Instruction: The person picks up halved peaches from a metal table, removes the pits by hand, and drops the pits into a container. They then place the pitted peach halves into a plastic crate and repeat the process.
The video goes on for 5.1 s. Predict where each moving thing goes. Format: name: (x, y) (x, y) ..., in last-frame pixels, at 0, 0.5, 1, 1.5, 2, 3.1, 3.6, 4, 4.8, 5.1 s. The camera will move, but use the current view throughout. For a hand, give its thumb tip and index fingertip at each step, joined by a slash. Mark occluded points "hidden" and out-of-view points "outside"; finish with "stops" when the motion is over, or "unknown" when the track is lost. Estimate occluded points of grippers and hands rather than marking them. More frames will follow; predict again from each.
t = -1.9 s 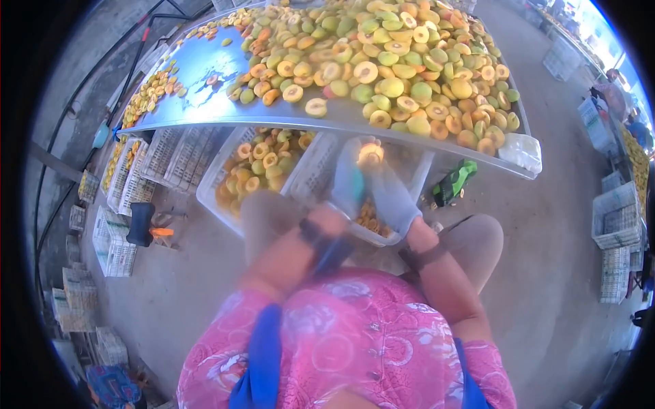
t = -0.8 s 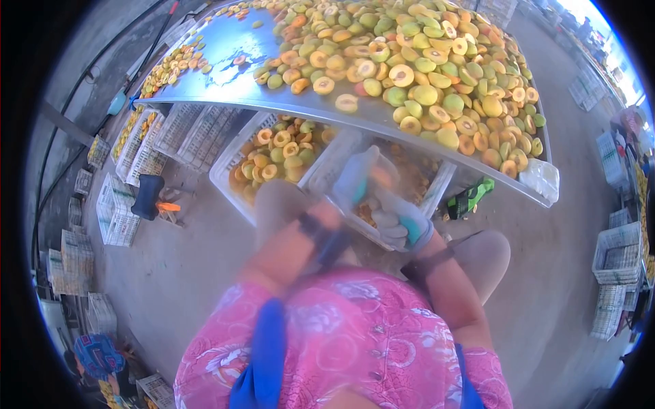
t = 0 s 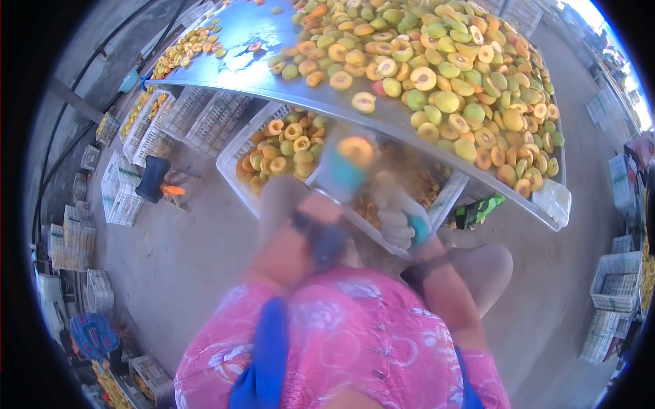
small metal pitting tool: (383, 179) (396, 169) (399, 172) (403, 175) hidden hidden hidden hidden (405, 189) (410, 184)
pale yellow peach half: (363, 102) (367, 98) (396, 147) (398, 169) (399, 175) (398, 182) (398, 184) (398, 190) hidden hidden
left hand: (343, 134)/(362, 135) (369, 107)/(360, 93) (410, 164)/(411, 149) (398, 165)/(401, 154) (387, 150)/(406, 162) (387, 157)/(400, 170) (384, 151)/(400, 171) (394, 159)/(402, 179) (316, 110)/(321, 107) (404, 83)/(407, 65)
right hand: (399, 193)/(383, 201) (405, 179)/(390, 187) (418, 179)/(401, 186) (405, 183)/(398, 184) (396, 197)/(393, 188) (396, 191)/(383, 206) (396, 199)/(384, 210) (384, 209)/(372, 209) (408, 193)/(397, 201) (415, 187)/(404, 198)

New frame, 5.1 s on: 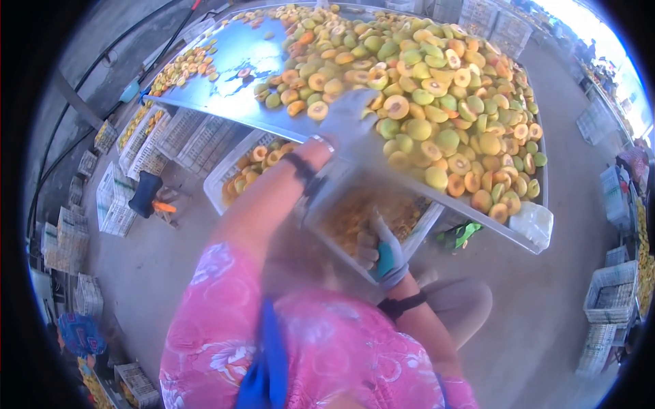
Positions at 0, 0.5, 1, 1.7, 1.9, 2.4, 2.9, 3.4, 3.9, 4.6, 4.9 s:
small metal pitting tool: (375, 213) (381, 209) (384, 203) (384, 198) (381, 203) (372, 213) (367, 223) (362, 232) (378, 215) (390, 216) (392, 205)
yellow peach half: (396, 106) (385, 114) (378, 175) (384, 191) (381, 195) (376, 199) (378, 204) (373, 216) hidden hidden hidden
yellow peach half: hidden hidden hidden hidden hidden hidden hidden hidden hidden (411, 137) (376, 131)
left hand: (372, 114)/(375, 95) (383, 117)/(381, 98) (381, 180)/(385, 168) (373, 184)/(384, 178) (372, 180)/(387, 181) (367, 181)/(383, 186) (371, 181)/(387, 193) (375, 195)/(380, 213) (303, 148)/(309, 146) (408, 146)/(417, 129) (370, 122)/(374, 117)
right hand: (380, 216)/(368, 226) (383, 212)/(370, 220) (386, 207)/(380, 206) (382, 211)/(379, 214) (381, 214)/(372, 221) (378, 218)/(368, 230) (374, 224)/(366, 232) (368, 235)/(358, 243) (384, 220)/(369, 227) (391, 216)/(375, 223) (394, 214)/(379, 221)

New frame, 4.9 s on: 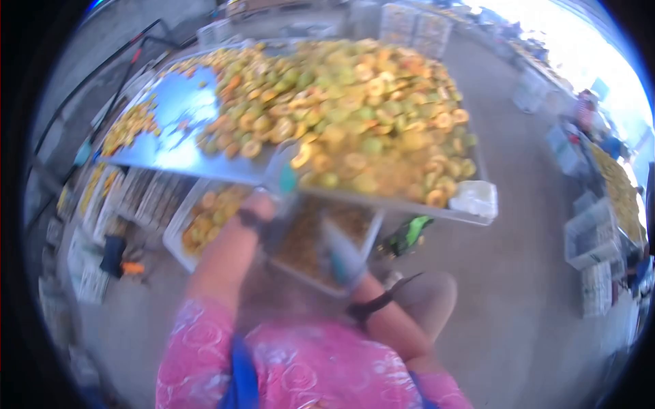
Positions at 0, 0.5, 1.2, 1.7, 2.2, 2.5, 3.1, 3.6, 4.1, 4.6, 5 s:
small metal pitting tool: (324, 216) (314, 216) (309, 228) (301, 238) (303, 232) (316, 217) (319, 213) (307, 214) (307, 217) (304, 226) (300, 235)
yellow peach half: (301, 155) (304, 196) (310, 211) (306, 225) (234, 200) hidden hidden hidden hidden hidden hidden
yellow-orange peach half: hidden hidden hidden hidden hidden hidden hidden (294, 187) (303, 212) (303, 217) (305, 224)
left hand: (293, 148)/(297, 143) (303, 193)/(312, 188) (293, 193)/(311, 198) (301, 206)/(314, 224) (231, 187)/(236, 183) (300, 165)/(299, 148) (304, 164)/(303, 144) (290, 185)/(292, 177) (300, 213)/(307, 202) (297, 206)/(309, 203) (289, 196)/(309, 211)
right hand: (327, 223)/(317, 233) (314, 218)/(309, 224) (307, 228)/(303, 237) (308, 242)/(299, 256) (319, 236)/(306, 251) (326, 225)/(310, 235) (328, 221)/(315, 233) (312, 222)/(303, 232) (309, 226)/(305, 231) (308, 232)/(302, 244) (305, 238)/(298, 246)

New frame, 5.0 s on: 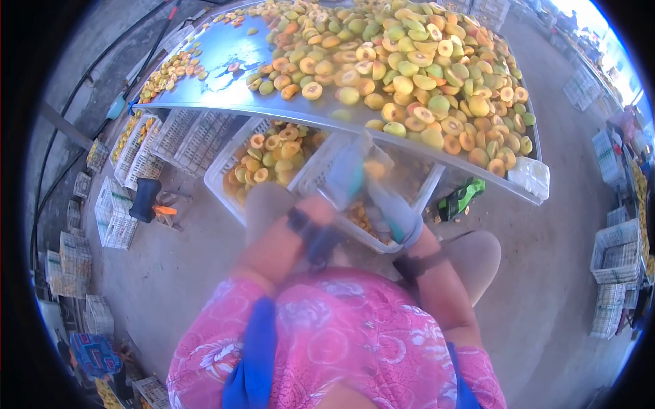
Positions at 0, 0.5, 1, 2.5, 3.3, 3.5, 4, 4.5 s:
small metal pitting tool: (369, 178) (360, 186) (380, 165) hidden (340, 174) (347, 182) hidden hidden
yellow-orange peach half: (375, 168) (352, 162) hidden hidden hidden hidden hidden hidden
yellow-orange peach half: hidden hidden hidden (298, 148) (337, 167) (343, 175) (351, 185) (357, 179)
left hand: (363, 136)/(380, 156) (330, 135)/(348, 145) (375, 113)/(368, 98) (288, 145)/(301, 137) (317, 152)/(344, 155) (336, 161)/(351, 164) (350, 163)/(359, 170) (353, 164)/(364, 174)
right hand: (375, 182)/(366, 190) (374, 185)/(364, 202) (388, 173)/(373, 182) (316, 170)/(317, 175) (341, 190)/(349, 182) (348, 200)/(355, 189) (354, 205)/(362, 198) (353, 205)/(360, 197)

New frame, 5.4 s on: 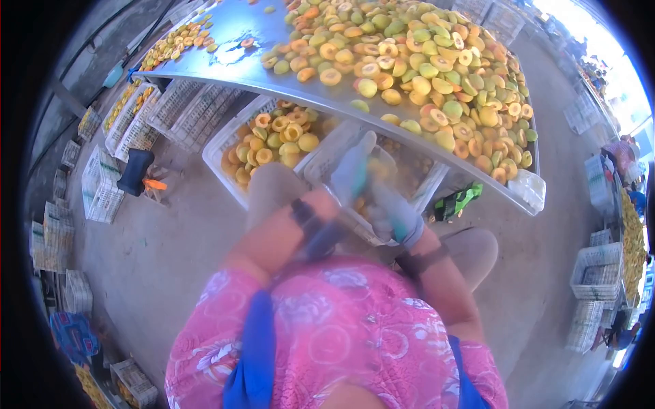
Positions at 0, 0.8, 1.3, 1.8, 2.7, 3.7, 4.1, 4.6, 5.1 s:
small metal pitting tool: hidden hidden (374, 168) (392, 165) (421, 145) (423, 157) (389, 161) (359, 204) (401, 174)
yellow-orange peach half: (377, 169) (368, 169) (341, 142) hidden hidden hidden hidden hidden hidden
yellow peach half: hidden hidden hidden hidden hidden hidden hidden (450, 106) (395, 105)
left hand: (371, 138)/(386, 163) (364, 142)/(370, 163) (337, 122)/(349, 131) (326, 109)/(324, 96) (446, 70)/(451, 60) (489, 130)/(497, 118) (447, 122)/(452, 104) (443, 120)/(451, 100) (401, 108)/(402, 104)
right hand: (376, 181)/(367, 195) (377, 184)/(372, 201) (388, 173)/(380, 189) (388, 168)/(384, 177) (421, 146)/(406, 149) (414, 157)/(402, 161) (386, 168)/(371, 174) (372, 220)/(362, 222) (413, 186)/(395, 193)

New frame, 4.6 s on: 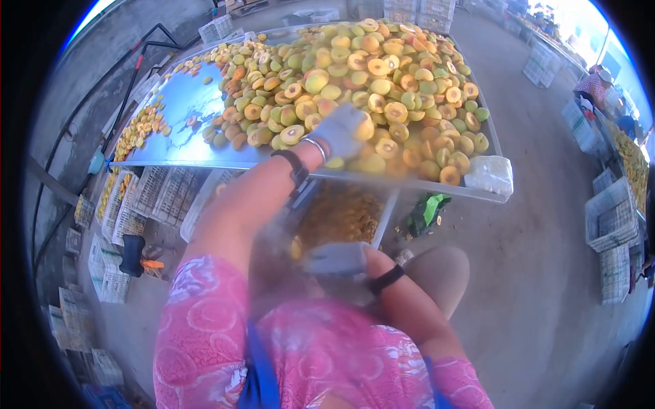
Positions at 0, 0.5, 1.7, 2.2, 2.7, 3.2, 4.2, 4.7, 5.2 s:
small metal pitting tool: (297, 255) (320, 218) (289, 215) (298, 216) (298, 223) (297, 230) (317, 202) (317, 197) (308, 198)
yellow peach half: (363, 127) (290, 156) (287, 208) (299, 205) (303, 218) (299, 217) hidden hidden hidden
yellow peach half with dark pit: hidden hidden (303, 153) (303, 153) (303, 153) (303, 153) (303, 153) (313, 153) (285, 172)
left hand: (360, 144)/(364, 119) (294, 158)/(298, 151) (278, 206)/(290, 196) (279, 195)/(298, 193) (296, 195)/(311, 211) (289, 194)/(307, 210) (219, 173)/(227, 171) (316, 152)/(296, 147) (286, 169)/(290, 160)
right hand: (310, 267)/(307, 269) (334, 226)/(320, 237) (290, 221)/(296, 228) (292, 227)/(301, 221) (303, 231)/(303, 240) (306, 231)/(301, 245) (328, 210)/(315, 220) (327, 203)/(314, 216) (312, 209)/(308, 215)

